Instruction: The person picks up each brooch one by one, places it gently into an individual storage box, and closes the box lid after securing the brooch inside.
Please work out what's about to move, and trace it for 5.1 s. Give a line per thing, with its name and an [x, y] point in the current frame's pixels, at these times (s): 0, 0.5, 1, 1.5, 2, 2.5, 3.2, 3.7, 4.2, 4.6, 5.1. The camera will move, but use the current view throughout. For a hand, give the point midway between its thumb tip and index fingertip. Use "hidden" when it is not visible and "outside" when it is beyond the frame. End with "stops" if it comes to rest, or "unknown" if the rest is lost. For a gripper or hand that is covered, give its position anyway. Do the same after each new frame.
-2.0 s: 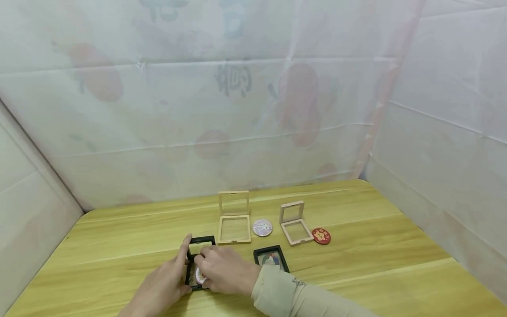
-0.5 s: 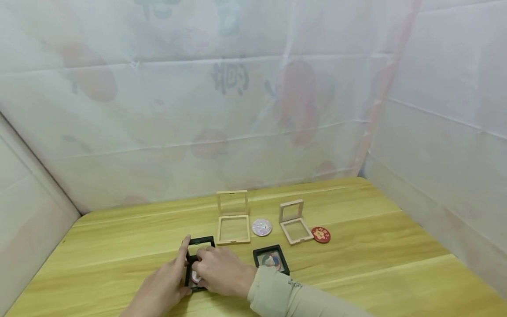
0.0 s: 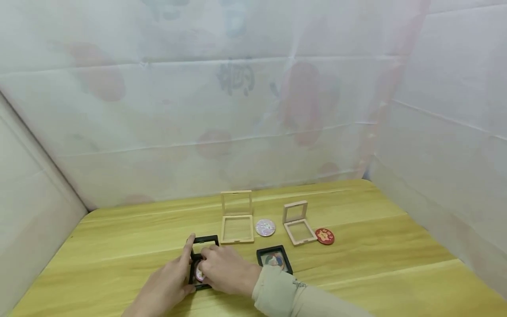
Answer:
left hand: [195, 265] [196, 263] [195, 261] [189, 249] [188, 247] [190, 245] [194, 243] [194, 244] [194, 248] [194, 251] [195, 255]
right hand: [202, 279] [210, 269] [215, 264] [222, 251] [220, 244] [218, 239] [216, 242] [216, 242] [214, 246] [215, 249] [214, 254]

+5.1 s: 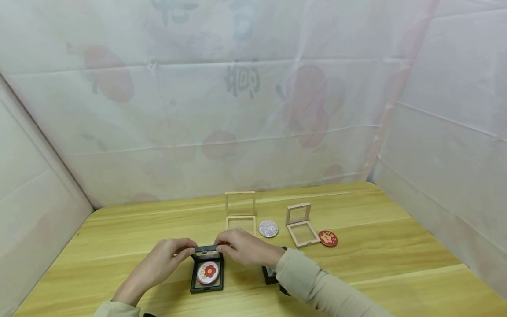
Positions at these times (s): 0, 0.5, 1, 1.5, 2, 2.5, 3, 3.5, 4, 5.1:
white round brooch with red flower: [208, 273] [209, 273] [209, 271] [210, 266] [210, 263] stops
left hand: [198, 254] [199, 260] [199, 262] [200, 268] [201, 274] [201, 279] stops
right hand: [218, 254] [217, 259] [216, 261] [219, 266] [219, 269] [220, 272] [222, 275] stops

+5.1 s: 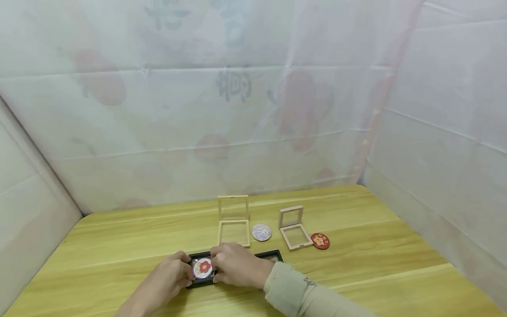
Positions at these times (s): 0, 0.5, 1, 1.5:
left hand: [194, 289] [193, 287] [198, 273] [206, 264]
right hand: [214, 282] [215, 280] [217, 272] [237, 256]

